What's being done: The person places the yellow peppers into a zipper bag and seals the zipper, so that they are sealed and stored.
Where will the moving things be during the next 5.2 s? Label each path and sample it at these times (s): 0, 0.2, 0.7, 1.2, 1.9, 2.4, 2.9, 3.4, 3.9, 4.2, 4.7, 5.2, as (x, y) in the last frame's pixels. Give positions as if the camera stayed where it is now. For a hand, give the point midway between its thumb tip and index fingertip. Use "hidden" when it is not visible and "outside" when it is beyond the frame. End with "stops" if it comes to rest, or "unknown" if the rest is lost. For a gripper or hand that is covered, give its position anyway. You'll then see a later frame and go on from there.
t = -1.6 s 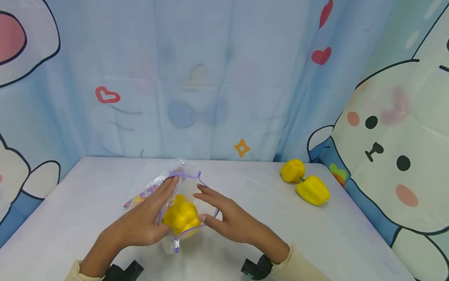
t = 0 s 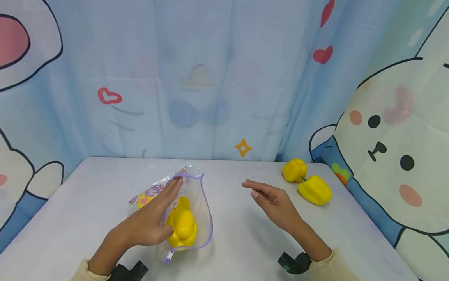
large yellow bell pepper: (316, 190) (316, 190) (316, 190) (316, 190) (316, 190) (316, 190) (315, 192) (315, 191) (304, 191) (292, 189) (270, 190) (254, 192)
right hand: (260, 187) (268, 184) (285, 176) (302, 172) (327, 171) (335, 177) (328, 183) (326, 181) (314, 179) (304, 178) (283, 181) (268, 185)

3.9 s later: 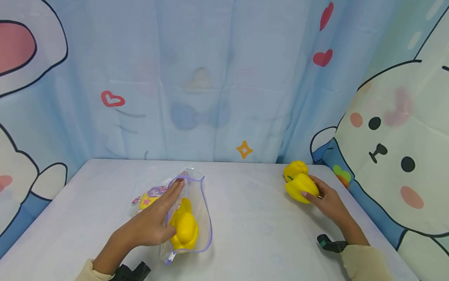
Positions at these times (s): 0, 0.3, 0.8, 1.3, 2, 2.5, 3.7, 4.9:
clear printed zipper bag: (175, 211) (175, 210) (175, 210) (175, 210) (175, 210) (175, 210) (171, 206) (169, 202)
large yellow bell pepper: (302, 189) (291, 187) (270, 188) (254, 191) (238, 195) (222, 205) (198, 218) (191, 215)
right hand: (315, 181) (305, 180) (284, 183) (269, 186) (255, 191) (240, 199) (216, 209) (207, 206)

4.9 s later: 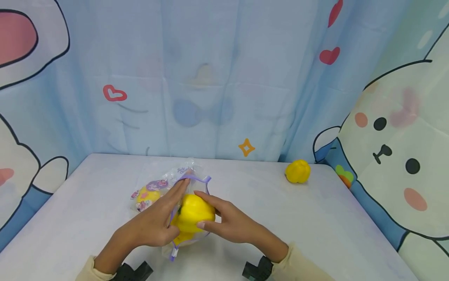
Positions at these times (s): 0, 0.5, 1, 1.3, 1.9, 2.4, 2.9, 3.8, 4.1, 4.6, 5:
large yellow bell pepper: (194, 214) (190, 208) (188, 204) (188, 206) (187, 207) (188, 210) stops
left hand: (198, 200) (195, 198) (195, 199) (191, 195) stops
right hand: (209, 205) (203, 199) (200, 195) (202, 195) (212, 195) (236, 185) (263, 170) (297, 159) (312, 159) (315, 166) (313, 168)

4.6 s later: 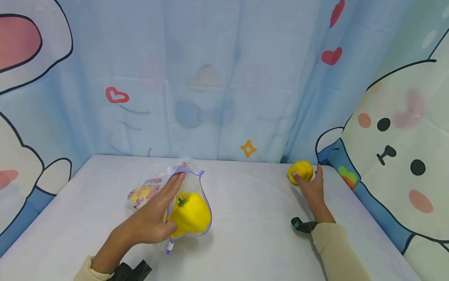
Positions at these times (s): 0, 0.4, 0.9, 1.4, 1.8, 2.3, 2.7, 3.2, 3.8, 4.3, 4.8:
clear printed zipper bag: (172, 201) (171, 201) (172, 201) (172, 200) (172, 200) (172, 201) (171, 200) (168, 199) (162, 194) (159, 193) (157, 192)
large yellow bell pepper: (191, 214) (190, 214) (191, 214) (191, 214) (191, 214) (190, 213) (189, 213) (184, 212) (181, 210) (179, 209) (179, 202)
small yellow bell pepper: (300, 173) (300, 172) (297, 173) (274, 175) (259, 182) (238, 198) (222, 220) (208, 219) (202, 209) (200, 203) (200, 211)
right hand: (318, 168) (315, 169) (311, 170) (287, 171) (273, 177) (253, 193) (238, 211) (224, 210) (218, 202) (214, 198) (218, 206)

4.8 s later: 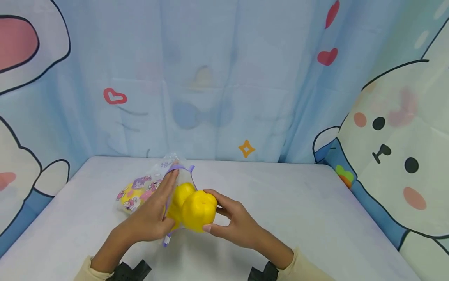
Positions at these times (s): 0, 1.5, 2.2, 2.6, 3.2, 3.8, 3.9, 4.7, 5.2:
large yellow bell pepper: (178, 201) (174, 207) (171, 207) (169, 207) (168, 205) (169, 207) (169, 208) stops
small yellow bell pepper: (199, 210) (192, 196) (185, 194) (183, 190) (180, 184) (179, 184) (179, 184) (181, 189) (182, 191)
left hand: (189, 193) (193, 195) (193, 196) (190, 192) (183, 187) (180, 184) (180, 184) (184, 186) (192, 191)
right hand: (216, 205) (205, 192) (198, 191) (195, 186) (196, 181) (206, 179) (208, 176) (198, 162) (202, 161)

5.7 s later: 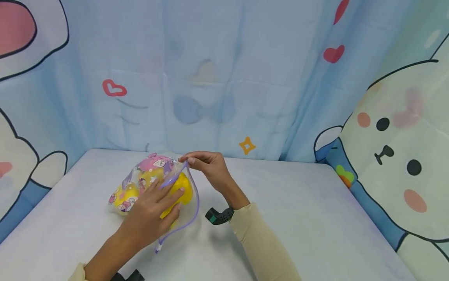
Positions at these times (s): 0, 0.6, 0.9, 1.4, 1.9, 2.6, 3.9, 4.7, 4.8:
clear printed zipper bag: (154, 190) (158, 191) (158, 191) (169, 190) (182, 182) (187, 188) (194, 195) stops
large yellow bell pepper: (168, 211) (170, 213) (170, 213) (167, 204) (172, 199) (174, 197) (189, 191) stops
small yellow bell pepper: (181, 188) (182, 189) (183, 189) (186, 185) (199, 179) (214, 187) (221, 191) (216, 186) (215, 186)
yellow bell pepper: (125, 198) (127, 197) (127, 196) (131, 194) (156, 212) (162, 223) (170, 218) stops
left hand: (197, 196) (184, 227) (179, 217) (171, 194) (166, 168) (162, 155) (175, 167) stops
right hand: (200, 159) (205, 157) (206, 156) (218, 154) (244, 141) (264, 142) (244, 139) (178, 140) (176, 142)

